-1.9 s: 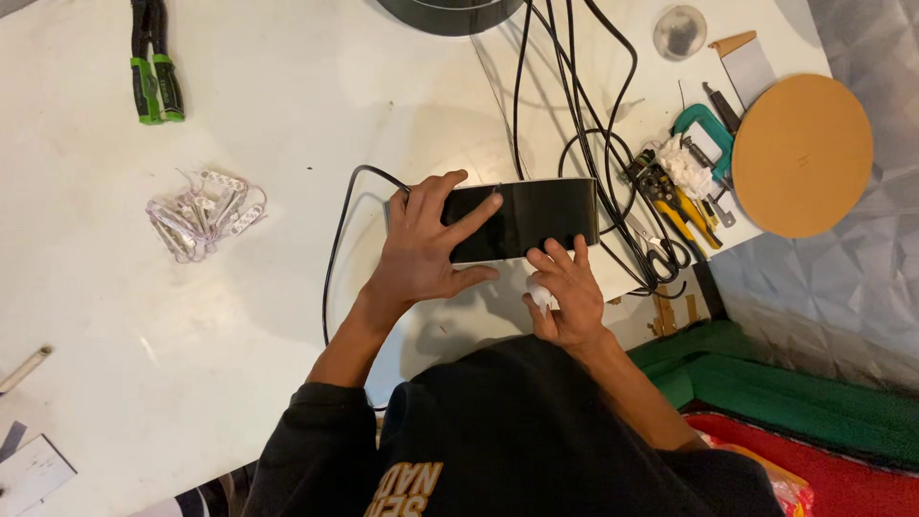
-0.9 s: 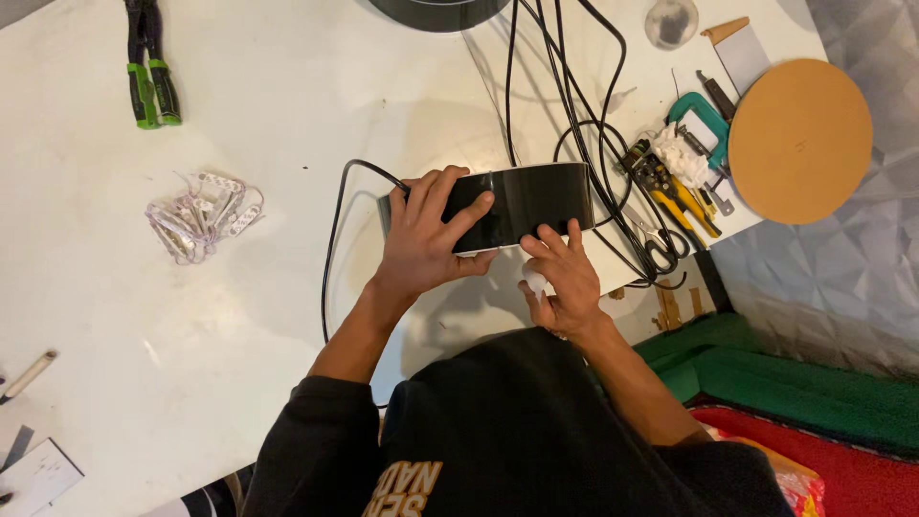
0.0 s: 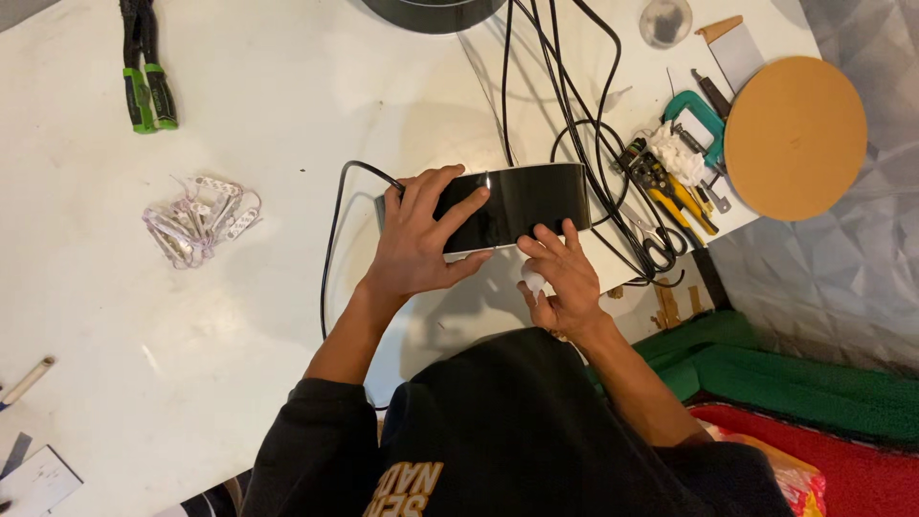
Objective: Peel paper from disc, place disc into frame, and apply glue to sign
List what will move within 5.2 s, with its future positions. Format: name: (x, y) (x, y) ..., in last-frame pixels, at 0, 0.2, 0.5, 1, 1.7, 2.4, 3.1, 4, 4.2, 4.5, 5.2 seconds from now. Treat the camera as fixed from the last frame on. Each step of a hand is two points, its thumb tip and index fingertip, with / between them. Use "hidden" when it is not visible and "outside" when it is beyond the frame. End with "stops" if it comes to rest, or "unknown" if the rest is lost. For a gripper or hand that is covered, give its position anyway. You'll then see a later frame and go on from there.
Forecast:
small white glue bottle: (533, 277) (534, 277) (517, 288) (506, 287) (517, 286) (511, 286) (610, 223) (600, 227) (598, 226) (626, 223) (546, 279)
right hand: (516, 285)/(524, 268) (518, 284)/(525, 269) (501, 289)/(508, 275) (495, 289)/(500, 273) (502, 290)/(508, 274) (497, 291)/(505, 273) (622, 227)/(608, 210) (616, 210)/(598, 216) (613, 208)/(596, 216) (656, 208)/(624, 210) (516, 259)/(522, 244)

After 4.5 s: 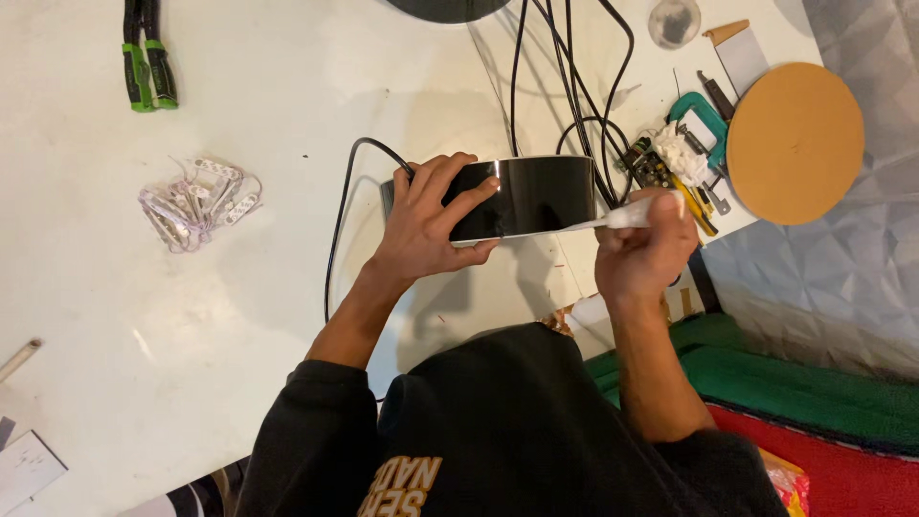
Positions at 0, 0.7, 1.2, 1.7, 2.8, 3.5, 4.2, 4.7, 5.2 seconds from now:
round black sign frame with cable: (491, 198) (493, 198) (492, 198) (491, 199) (488, 201) (490, 198) (494, 192) (502, 196) (514, 195)
small white glue bottle: (636, 214) (554, 269) (546, 272) (546, 271) (605, 258) (553, 266) (638, 235) (580, 243) (622, 292)
right hand: (668, 199)/(635, 201) (524, 248)/(531, 232) (525, 237)/(523, 239) (525, 237)/(522, 242) (574, 232)/(582, 227) (526, 237)/(524, 232) (618, 236)/(624, 227) (570, 233)/(579, 222) (655, 199)/(679, 185)

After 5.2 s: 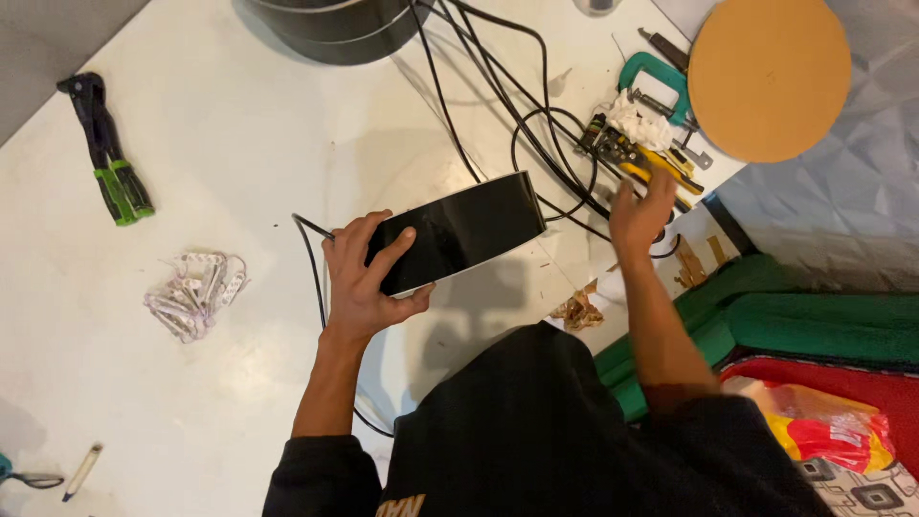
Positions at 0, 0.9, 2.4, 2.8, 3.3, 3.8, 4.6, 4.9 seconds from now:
round black sign frame with cable: (445, 237) (435, 239) (428, 245) (432, 244) (430, 244) (440, 241) (404, 252) (402, 252)
small white glue bottle: (610, 281) hidden (582, 219) (504, 302) (505, 297) (530, 283) (461, 316) (466, 314)
crumpled white rag: (640, 124) (439, 265) (572, 163) stops
left hand: (430, 278)/(416, 233) (435, 282)/(418, 236) (435, 281)/(414, 237) (448, 279)/(429, 233) (438, 280)/(328, 244) (442, 294)/(369, 226) (435, 290)/(395, 230) (435, 292)/(409, 233)
right hand: (620, 179)/(640, 160) (444, 284)/(431, 286) (561, 223)/(561, 219) (472, 306)/(478, 283) (472, 307)/(483, 281) (498, 295)/(507, 277) (435, 318)/(443, 295) (439, 317)/(445, 294)

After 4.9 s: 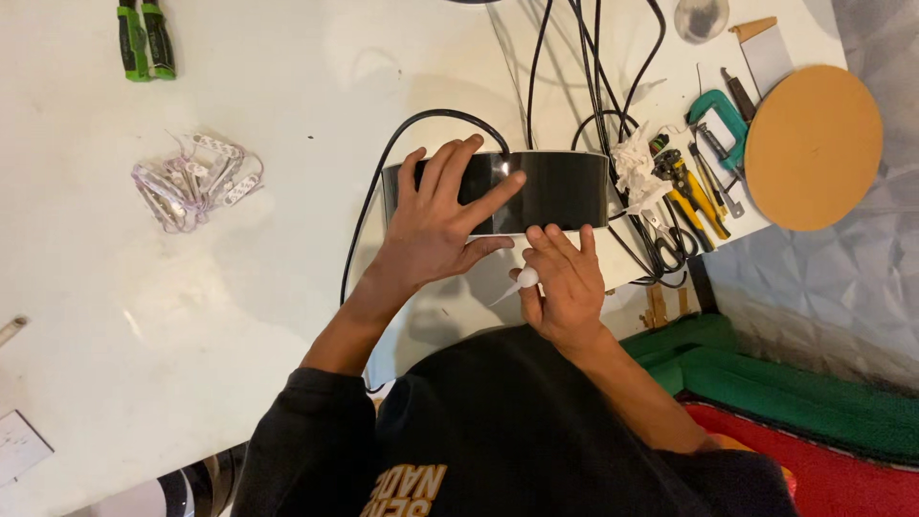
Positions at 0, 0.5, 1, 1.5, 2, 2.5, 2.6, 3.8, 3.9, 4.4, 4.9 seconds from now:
small white glue bottle: (526, 279) (533, 279) (533, 277) (558, 274) (599, 265) (551, 276) (542, 276) (657, 244) (657, 245) (655, 246) (662, 245)
left hand: (519, 244)/(524, 172) (526, 247)/(534, 179) (519, 245)/(536, 195) stops
right hand: (509, 271)/(521, 250) (515, 273)/(528, 252) (513, 273)/(527, 252) (536, 269)/(550, 253) (579, 261)/(587, 249) (529, 269)/(541, 255) (521, 271)/(533, 256) (694, 237)/(655, 227) (694, 237)/(657, 230) (683, 233)/(653, 235) (695, 234)/(666, 234)

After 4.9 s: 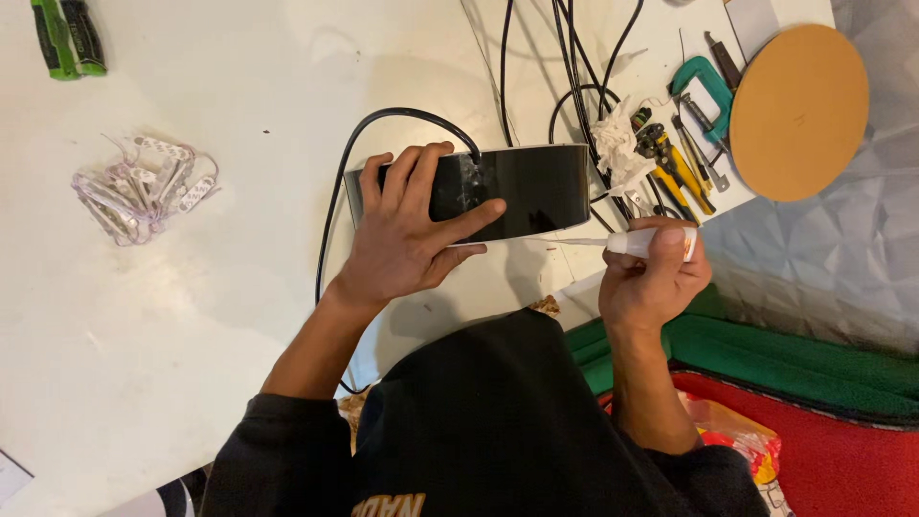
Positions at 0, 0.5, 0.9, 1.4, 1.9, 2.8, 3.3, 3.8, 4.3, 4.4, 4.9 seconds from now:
round black sign frame with cable: (470, 197) (472, 198) (471, 196) (469, 198) (472, 199) (471, 197) (469, 199) (467, 201) (465, 201) (468, 200) (491, 194)
small white glue bottle: (645, 243) (601, 253) (575, 256) (572, 264) (575, 264) (583, 272) (520, 297) (547, 301) (541, 313) (527, 296) (563, 292)
left hand: (491, 245)/(504, 203) (489, 248)/(505, 205) (489, 246)/(502, 204) (484, 244)/(500, 204) (488, 245)/(503, 205) (490, 249)/(503, 207) (493, 247)/(505, 205) (491, 246)/(506, 203) (487, 244)/(504, 203) (487, 244)/(504, 204) (514, 242)/(536, 193)
right hand: (678, 232)/(648, 230) (573, 262)/(589, 248) (528, 238)/(550, 217) (525, 235)/(537, 233) (528, 237)/(539, 233) (539, 250)/(572, 215) (506, 278)/(509, 253) (514, 282)/(510, 249) (509, 287)/(513, 260) (506, 275)/(521, 233) (524, 258)/(522, 236)

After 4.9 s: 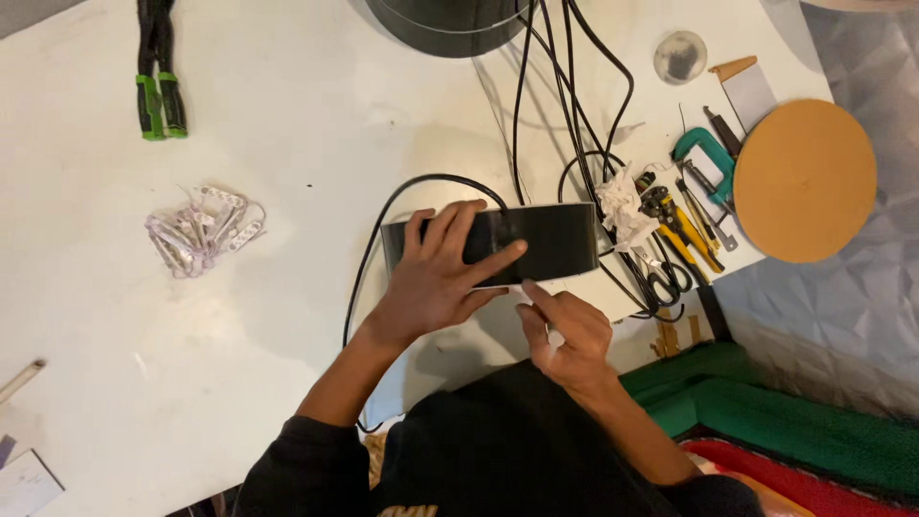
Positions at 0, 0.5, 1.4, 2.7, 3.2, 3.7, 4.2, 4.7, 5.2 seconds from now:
round black sign frame with cable: (491, 247) (515, 247) (533, 247) (531, 245) (531, 244) (517, 250) (522, 251) (530, 252) (530, 251)
small white glue bottle: (554, 337) (577, 328) (568, 329) (574, 326) (567, 324) (574, 328) (579, 327) (598, 320) (571, 327)
left hand: (511, 290)/(528, 248) (513, 294)/(502, 224) (513, 290)/(516, 224) (510, 293)/(507, 225) (521, 291)/(516, 225) (513, 293)/(523, 234) (522, 290)/(541, 228) (529, 296)/(537, 234) (532, 295)/(543, 241)
right hand: (521, 305)/(518, 285) (556, 286)/(548, 282) (567, 289)/(547, 279) (563, 289)/(548, 281) (558, 287)/(542, 279) (563, 289)/(548, 283) (567, 287)/(553, 282) (570, 285)/(567, 279) (552, 292)/(544, 284)

